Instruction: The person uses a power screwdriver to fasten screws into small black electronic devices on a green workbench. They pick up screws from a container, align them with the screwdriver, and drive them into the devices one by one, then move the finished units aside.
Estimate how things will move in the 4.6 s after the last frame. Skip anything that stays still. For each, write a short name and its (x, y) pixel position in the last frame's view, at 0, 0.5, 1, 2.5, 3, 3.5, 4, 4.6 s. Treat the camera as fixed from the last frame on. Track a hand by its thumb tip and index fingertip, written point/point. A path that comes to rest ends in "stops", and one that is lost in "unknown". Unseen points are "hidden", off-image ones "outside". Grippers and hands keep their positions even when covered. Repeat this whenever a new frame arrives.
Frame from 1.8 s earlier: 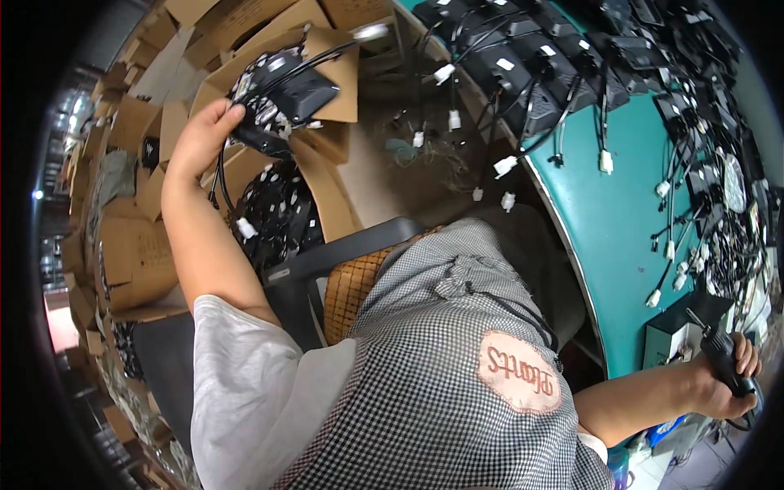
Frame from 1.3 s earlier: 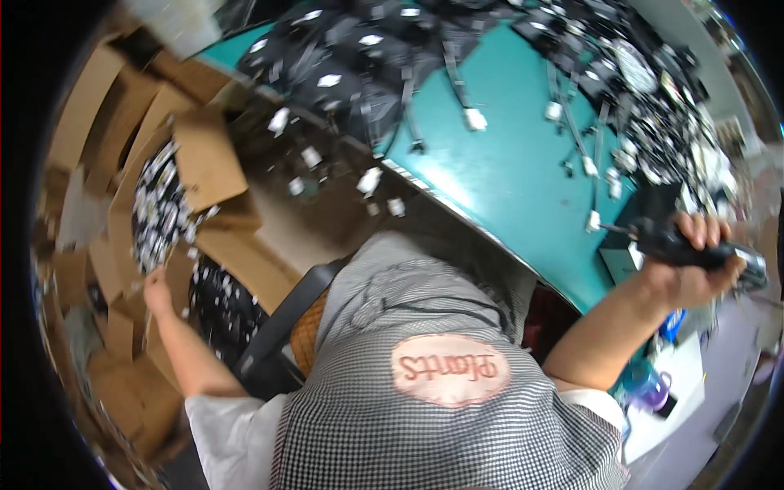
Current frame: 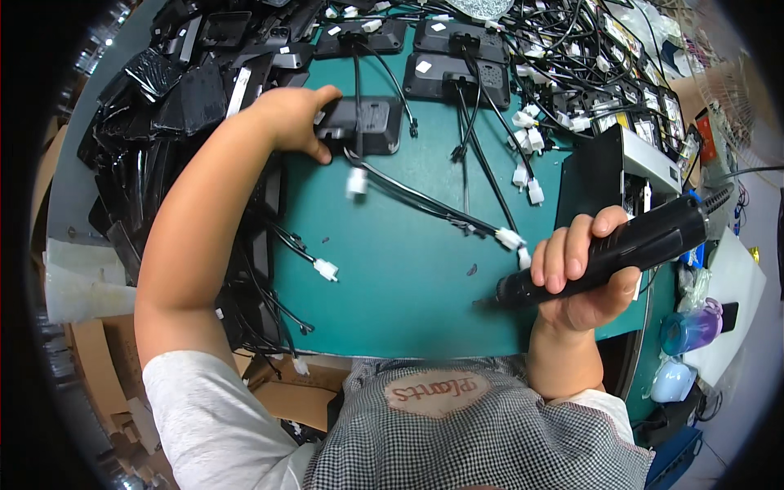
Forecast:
black power screwdriver: (606, 255) (621, 309) (537, 375) (555, 306) (559, 245) (512, 210) (572, 268) (519, 352)
black electronic device with cables: (353, 125) (399, 256) (383, 274) (383, 274) (390, 263) (393, 259) (388, 271) (377, 286)
bunch of small silver screws: hidden hidden (382, 324) hidden hidden hidden hidden (390, 344)
left hand: (317, 158)/(336, 95) (362, 291)/(375, 211) (304, 278)/(386, 256) (414, 329)/(422, 320) (392, 297)/(364, 258) (384, 293)/(367, 257) (353, 291)/(358, 263) (339, 310)/(403, 280)
right hand: (642, 283)/(602, 223) (698, 350)/(672, 261) (624, 439)/(598, 353) (666, 335)/(611, 260) (591, 249)/(567, 183) (464, 192)/(485, 158) (652, 280)/(602, 214) (616, 385)/(537, 322)

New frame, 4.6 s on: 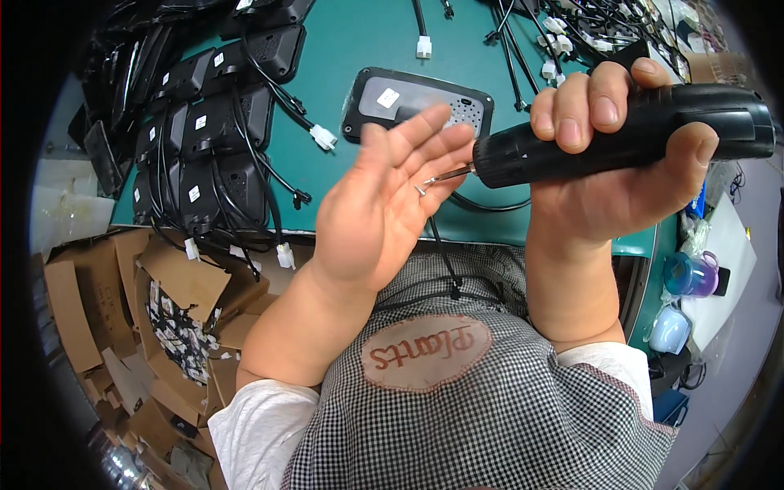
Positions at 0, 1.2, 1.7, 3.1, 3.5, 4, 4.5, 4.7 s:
black power screwdriver: (622, 135) (625, 140) (598, 124) (569, 108) (559, 90) outside outside outside
black electronic device with cables: (419, 108) (421, 116) (418, 114) (402, 111) (402, 111) (402, 111) (412, 107) (415, 107)
left hand: (370, 126)/(443, 116) (393, 125)/(376, 101) (383, 132)/(380, 104) (384, 156)/(398, 171) (382, 152)/(401, 171) (381, 137)/(356, 100) (412, 163)/(390, 113) (412, 165)/(392, 114)
right hand: (716, 175)/(650, 66) (652, 152)/(619, 85) (530, 150)/(534, 81) (726, 147)/(607, 6) (719, 117)/outside outside outside outside

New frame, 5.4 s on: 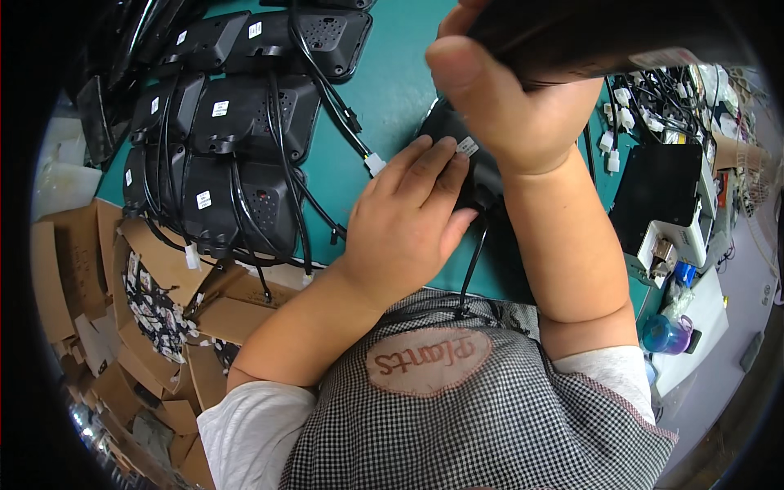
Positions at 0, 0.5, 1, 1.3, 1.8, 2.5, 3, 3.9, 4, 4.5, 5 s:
black power screwdriver: (582, 37) (571, 25) (625, 52) (745, 230) (721, 272) (693, 265) (689, 261) (706, 261) (715, 279) (698, 378) (683, 334)
black electronic device with cables: (478, 159) (476, 155) (474, 161) (489, 169) stops
bunch of small silver screws: hidden hidden hidden hidden hidden hidden outside (462, 4) (437, 68) hidden hidden
left hand: (464, 218)/(461, 163) (458, 213)/(462, 161) (446, 200)/(461, 160) (447, 177)/(462, 146) (597, 80)/(599, 53) outside outside outside/(475, 1) (421, 43)/(449, 54) (496, 286)/(487, 287) (505, 291)/(485, 286)
right hand: (439, 73)/(486, 18) (455, 37)/(493, 7) (594, 13)/(595, 24) (765, 244)/(758, 181) (730, 294)/(726, 240) (676, 294)/(692, 242) (671, 289)/(686, 237) (718, 276)/(708, 227) (729, 298)/(723, 243) (708, 427)/(744, 361) (724, 387)/(751, 315)

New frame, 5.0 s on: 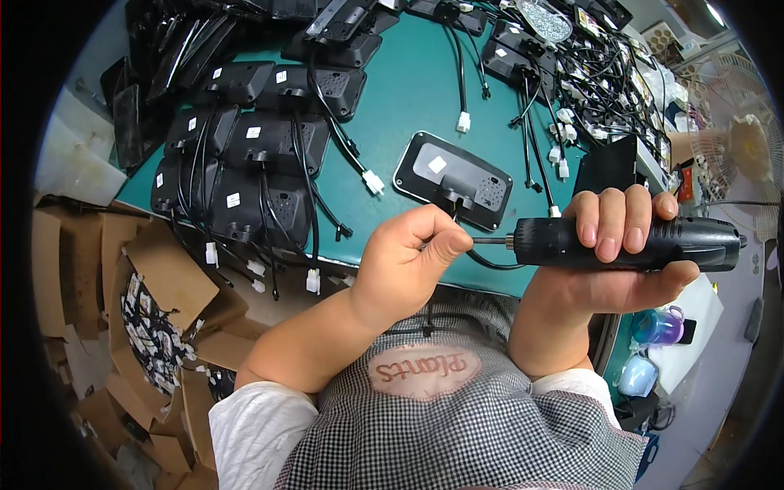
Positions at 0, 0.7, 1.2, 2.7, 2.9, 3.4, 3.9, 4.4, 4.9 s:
black power screwdriver: (625, 244) (529, 151) (482, 130) (555, 177) (575, 174) (574, 184) (618, 188) (681, 86) (632, 31)
black electronic device with cables: (453, 179) (437, 170) (433, 176) (454, 178) stops
black electronic device with cables: (517, 67) (517, 67) (517, 67) (517, 67) (517, 67) (517, 67) (517, 67) (520, 75) (502, 89)
left hand: (468, 240)/(457, 251) (434, 232)/(433, 193) (430, 228)/(428, 186) (373, 184)/(435, 184) (411, 197)/(440, 198) (432, 216)/(440, 229) (476, 205)/(474, 224) (512, 84)/(514, 56) (484, 102)/(502, 70)
right hand: (694, 281)/(676, 198) (568, 149)/(532, 92) (471, 133)/(460, 89) (628, 173)/(574, 125) (648, 173)/(601, 123) (655, 194)/(606, 137) (694, 207)/(656, 147) (723, 89)/(695, 59) (657, 24)/(633, 16)

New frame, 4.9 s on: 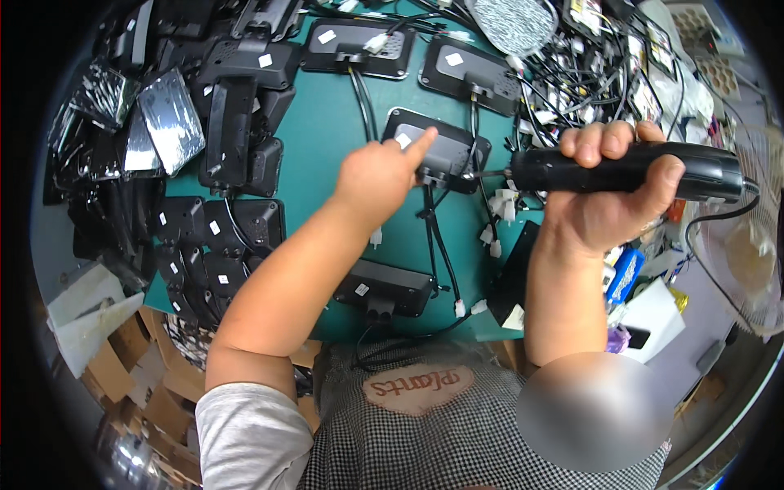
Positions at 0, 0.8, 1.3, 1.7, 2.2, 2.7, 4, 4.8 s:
black power screwdriver: (625, 169) (468, 77) (458, 83) (411, 107) (477, 73) (450, 88) (468, 86) (414, 142)
black electronic device with cables: (437, 149) (416, 143) (414, 140) (407, 140) (410, 141) (391, 131) (391, 131) (417, 141)
left hand: (411, 182)/(433, 133) (417, 183)/(430, 143) (418, 177)/(429, 141) (422, 179)/(426, 156) (417, 179)/(427, 140) (307, 125)/(377, 108) (381, 140)/(401, 149) (401, 203)/(412, 170)
right hand: (682, 177)/(649, 125) (487, 81)/(470, 45) (464, 92)/(477, 44) (394, 151)/(408, 73) (504, 60)/(484, 34) (537, 62)/(447, 22) (551, 64)/(467, 25) (437, 182)/(417, 101)

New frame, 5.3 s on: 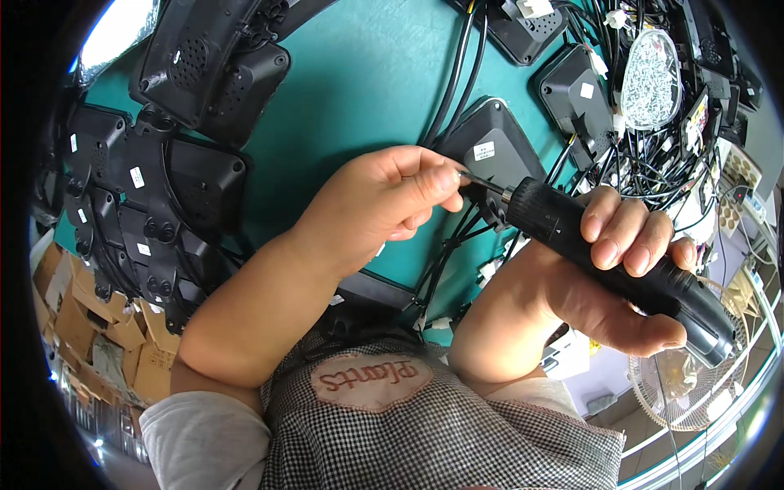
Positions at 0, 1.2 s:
black power screwdriver: (622, 260) (585, 279)
left hand: (442, 160)/(461, 182) (427, 227)/(461, 183)
right hand: (672, 364)/(689, 256) (598, 394)/(654, 249)

